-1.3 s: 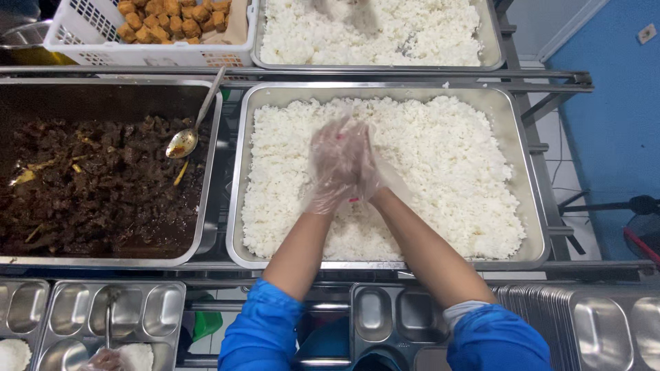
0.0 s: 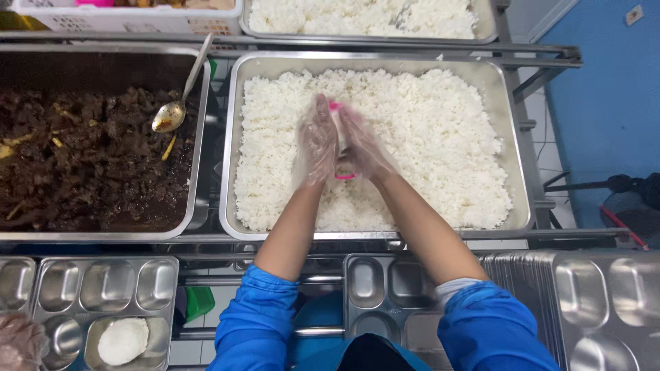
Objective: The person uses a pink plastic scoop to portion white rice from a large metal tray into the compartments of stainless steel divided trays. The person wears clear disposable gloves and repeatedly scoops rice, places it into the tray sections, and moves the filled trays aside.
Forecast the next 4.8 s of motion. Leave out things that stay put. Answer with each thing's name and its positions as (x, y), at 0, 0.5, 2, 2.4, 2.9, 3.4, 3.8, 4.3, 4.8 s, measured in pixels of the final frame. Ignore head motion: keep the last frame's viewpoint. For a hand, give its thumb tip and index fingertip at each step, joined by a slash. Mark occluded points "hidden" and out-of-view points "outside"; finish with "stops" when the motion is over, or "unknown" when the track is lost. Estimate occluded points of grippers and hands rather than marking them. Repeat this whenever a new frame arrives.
pink plastic scoop: (341, 134) (388, 203) (389, 109) (344, 192) (343, 173) (336, 133) (335, 128) (346, 190) (341, 151)
stainless steel divided tray: (397, 307) (397, 307) (252, 308) (264, 313) (249, 318) stops
left hand: (315, 100)/(327, 103) (328, 183)/(340, 177) (157, 313)/(172, 297) (221, 301)/(197, 303) (345, 219)/(323, 158) (336, 99)/(321, 74) (272, 99)/(268, 68) (256, 84)/(276, 56) (362, 119)/(359, 87)
right hand: (346, 109)/(330, 112) (389, 238)/(377, 227) (386, 113)/(402, 106) (343, 212)/(339, 194) (337, 151)/(324, 145) (332, 120)/(331, 99) (323, 128)/(326, 129) (329, 174)/(326, 172) (336, 123)/(330, 116)

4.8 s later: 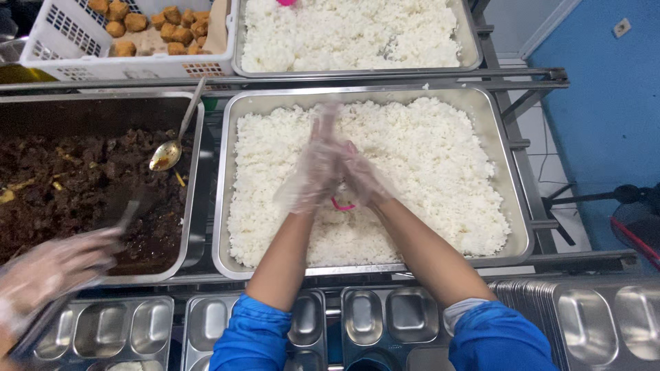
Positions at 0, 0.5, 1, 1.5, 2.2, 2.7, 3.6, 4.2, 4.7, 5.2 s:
pink plastic scoop: (339, 173) (334, 156) (332, 158) (339, 145) (336, 170) (329, 152) (387, 179) (438, 357) (486, 349) (507, 331)
stainless steel divided tray: (406, 337) (406, 337) (406, 337) (406, 337) (406, 337) (406, 337) (406, 337) (406, 337) (415, 335) (426, 319)
left hand: (355, 144)/(350, 114) (326, 138)/(327, 126) (333, 128)/(321, 114) (320, 122)/(338, 117) (338, 134)/(332, 132) (332, 131)/(334, 129) (324, 162)/(324, 157) (343, 340)/(343, 332) (348, 348)/(348, 343) (360, 328)/(368, 306)
right hand: (332, 148)/(327, 140) (342, 134)/(325, 132) (346, 135)/(326, 140) (338, 133)/(336, 128) (348, 139)/(323, 134) (345, 134)/(333, 132) (392, 195)/(366, 181) (457, 363)/(448, 338) (465, 355)/(512, 340) (479, 331)/(504, 321)

